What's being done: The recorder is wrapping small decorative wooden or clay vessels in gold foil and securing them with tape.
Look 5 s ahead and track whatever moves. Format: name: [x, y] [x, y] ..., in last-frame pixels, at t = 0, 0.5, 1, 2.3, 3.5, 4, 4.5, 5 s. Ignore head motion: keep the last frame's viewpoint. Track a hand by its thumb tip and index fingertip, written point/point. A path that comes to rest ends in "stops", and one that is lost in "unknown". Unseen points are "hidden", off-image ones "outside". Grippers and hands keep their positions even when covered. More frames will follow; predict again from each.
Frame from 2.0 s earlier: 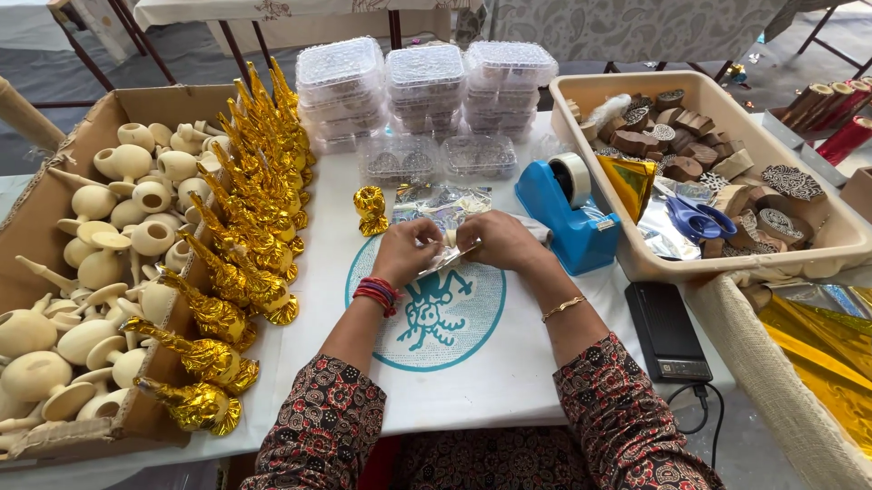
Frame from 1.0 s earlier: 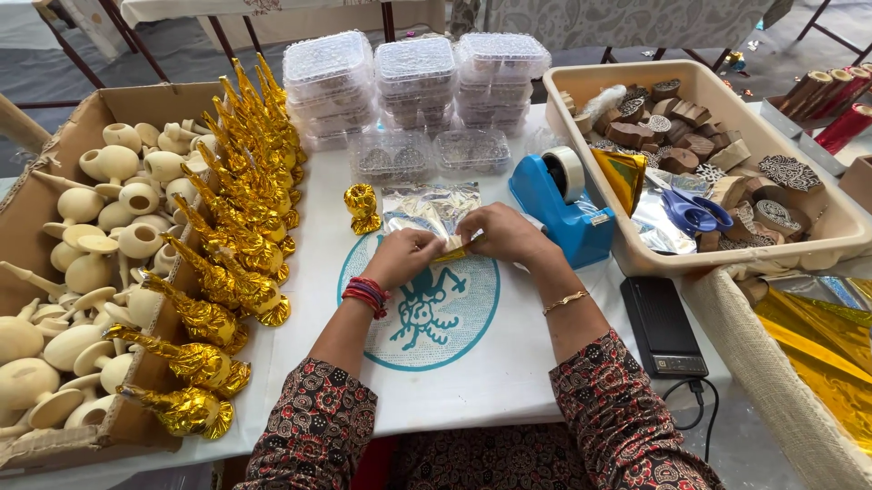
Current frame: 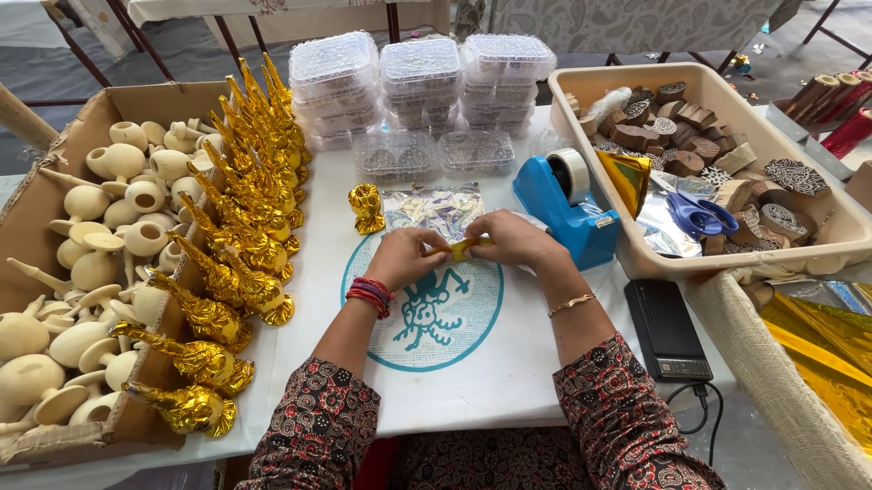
gold foil wrapping sheet: [437, 219] [436, 221] [441, 219] [440, 228] [443, 229] [439, 240] stops
left hand: [452, 264]/[446, 251] [441, 249]/[443, 243] [441, 248]/[443, 235] [460, 264]/[453, 254] [440, 264]/[442, 252] [442, 239]/[436, 236] [442, 271]/[440, 251] [447, 272]/[448, 251]
right hand: [470, 258]/[467, 243] [457, 243]/[457, 238] [458, 244]/[457, 240] [465, 273]/[458, 254] [453, 268]/[455, 254] [460, 271]/[453, 258] [455, 265]/[455, 256] [454, 262]/[454, 253]

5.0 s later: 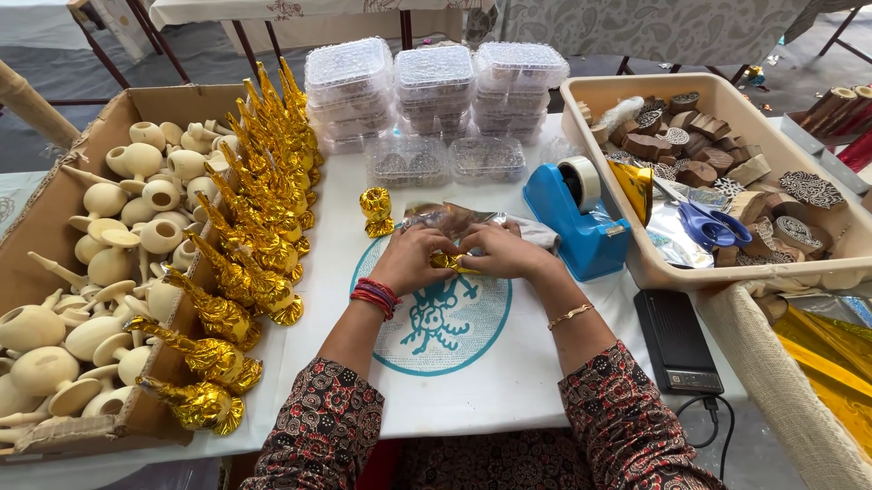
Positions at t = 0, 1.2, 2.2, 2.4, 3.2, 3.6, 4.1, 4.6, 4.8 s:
gold foil wrapping sheet: [450, 242] [448, 244] [449, 254] [452, 253] [441, 262] [443, 263] [444, 265] [444, 257] [445, 255]
left hand: [454, 276]/[456, 255] [449, 262]/[444, 237] [449, 267]/[444, 254] [444, 264]/[442, 254] [432, 242]/[433, 240] [438, 245]/[435, 244] [446, 257]/[442, 254] [452, 274]/[448, 250] [455, 265]/[448, 250]

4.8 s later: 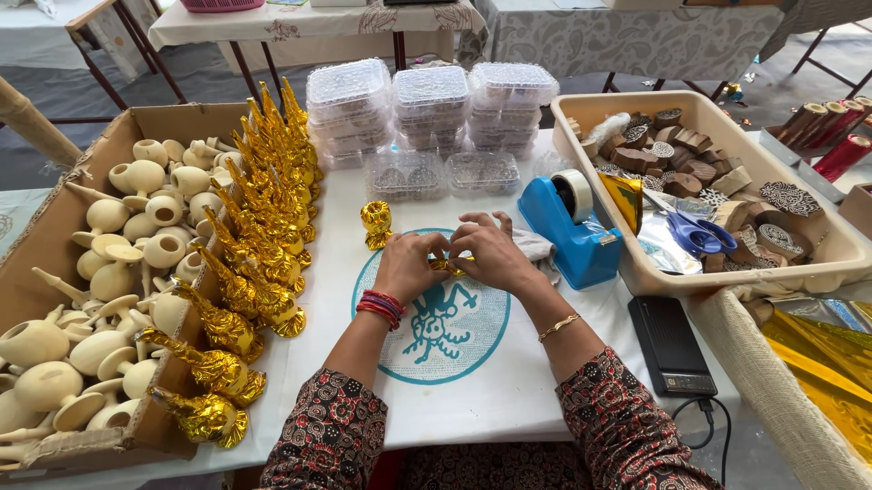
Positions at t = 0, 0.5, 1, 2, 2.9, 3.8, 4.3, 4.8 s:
gold foil wrapping sheet: [443, 264] [450, 259] [453, 250] stops
strip of clear tape: hidden hidden [612, 227] [604, 243] [603, 233] [468, 232] hidden hidden
left hand: [452, 274]/[445, 259] [452, 270]/[444, 258] [450, 265]/[441, 252] [448, 262]/[439, 251] [448, 260]/[436, 249] [450, 258]/[437, 247] [450, 256]/[438, 243] [450, 255]/[450, 215]
right hand: [454, 266]/[453, 265] [458, 259]/[458, 252] [621, 220]/[628, 222] [605, 243]/[614, 242] [611, 249]/[625, 237] [472, 231]/[472, 219] [463, 237]/[474, 213] [451, 236]/[469, 217]

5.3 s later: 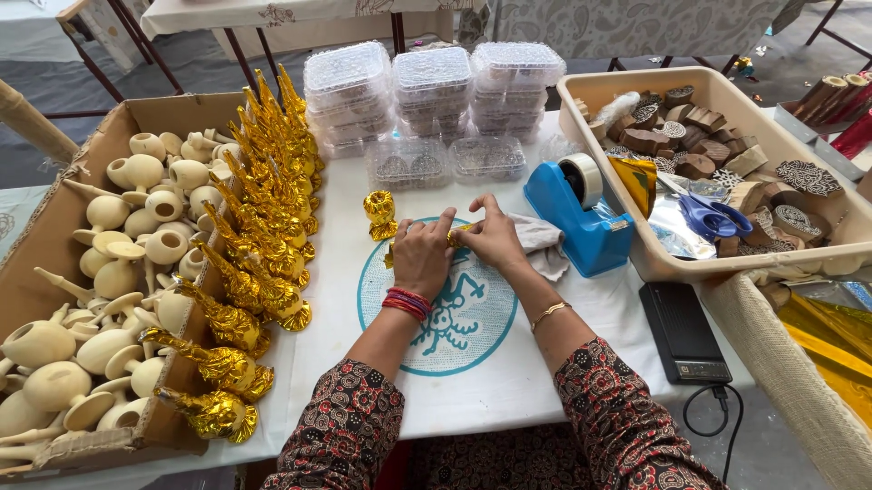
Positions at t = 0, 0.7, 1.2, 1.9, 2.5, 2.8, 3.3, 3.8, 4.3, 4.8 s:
gold foil wrapping sheet: [454, 237] [456, 235] [459, 230] [452, 235] [451, 237] [438, 258] [442, 253] [459, 238] [463, 241] [455, 231]
left hand: [454, 245]/[451, 205] [454, 246]/[447, 237] [454, 247]/[446, 236] [452, 256]/[448, 224] [448, 234]/[439, 214] [429, 216]/[446, 228] [456, 264]/[452, 269] [457, 255]/[447, 252] [457, 248]/[458, 241] [435, 219]/[449, 222]
right hand: [458, 233]/[475, 210] [461, 236]/[475, 206] [459, 236]/[479, 211] [459, 237]/[457, 214] [467, 239]/[458, 221] [463, 246]/[455, 237] [461, 258]/[453, 241] [470, 251]/[464, 233] [479, 236]/[476, 238] [482, 242]/[478, 213]

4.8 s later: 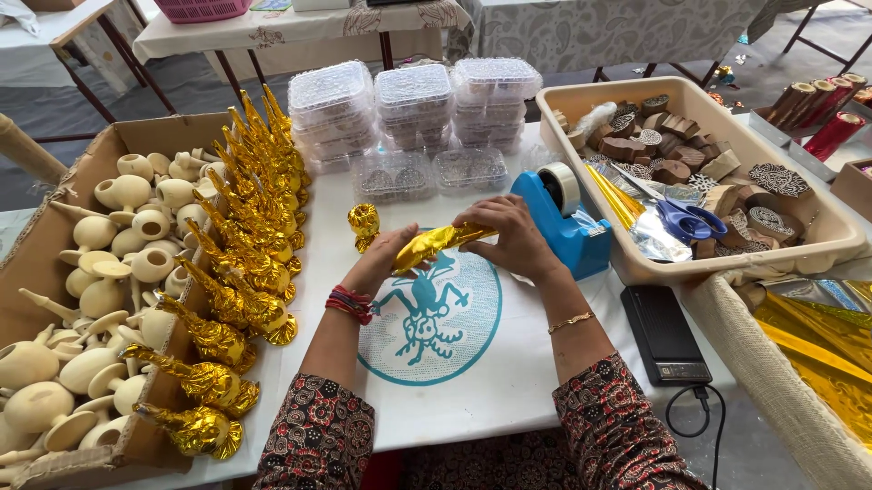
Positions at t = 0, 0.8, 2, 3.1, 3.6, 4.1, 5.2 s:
gold foil wrapping sheet: [436, 242] [447, 241] [448, 241] [456, 233] [454, 236] [458, 232] [448, 219]
left hand: [416, 231]/[431, 234] [431, 252]/[430, 236] [435, 245]/[433, 243] [437, 248]/[444, 234] [437, 245]/[439, 235] [434, 241]/[437, 234] [418, 226]/[420, 224]
right hand: [462, 253]/[456, 225] [466, 255]/[454, 230] [465, 229]/[463, 242] [462, 235]/[465, 228] [463, 241]/[460, 229] [470, 218]/[473, 205] [457, 229]/[460, 223]

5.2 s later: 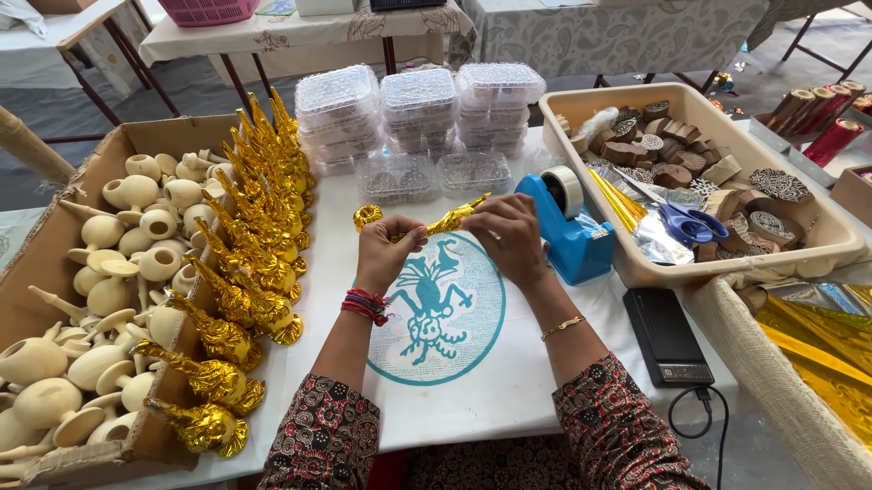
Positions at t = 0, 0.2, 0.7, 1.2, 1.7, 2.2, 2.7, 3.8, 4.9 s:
gold foil wrapping sheet: [451, 220] [453, 219] [457, 222] [445, 208] [478, 229] [473, 228] [464, 234] [457, 243] [447, 239]
small foil scrap: hidden hidden hidden [497, 241] [516, 346] stops
left hand: [422, 228]/[423, 226] [423, 229]/[426, 227] [424, 231]/[425, 227] [420, 229]/[418, 222] [446, 244]/[448, 236] [439, 242]/[439, 233] [433, 242]/[435, 238] [438, 245]/[438, 241] [435, 242]/[442, 236]
right hand: [460, 230]/[463, 225] [451, 238]/[444, 232] [476, 218]/[477, 211] [520, 274]/[499, 251] [522, 186]/[507, 174] [511, 214]/[505, 206] [504, 210]/[496, 200] [454, 261]/[448, 237] [454, 249]/[452, 239]

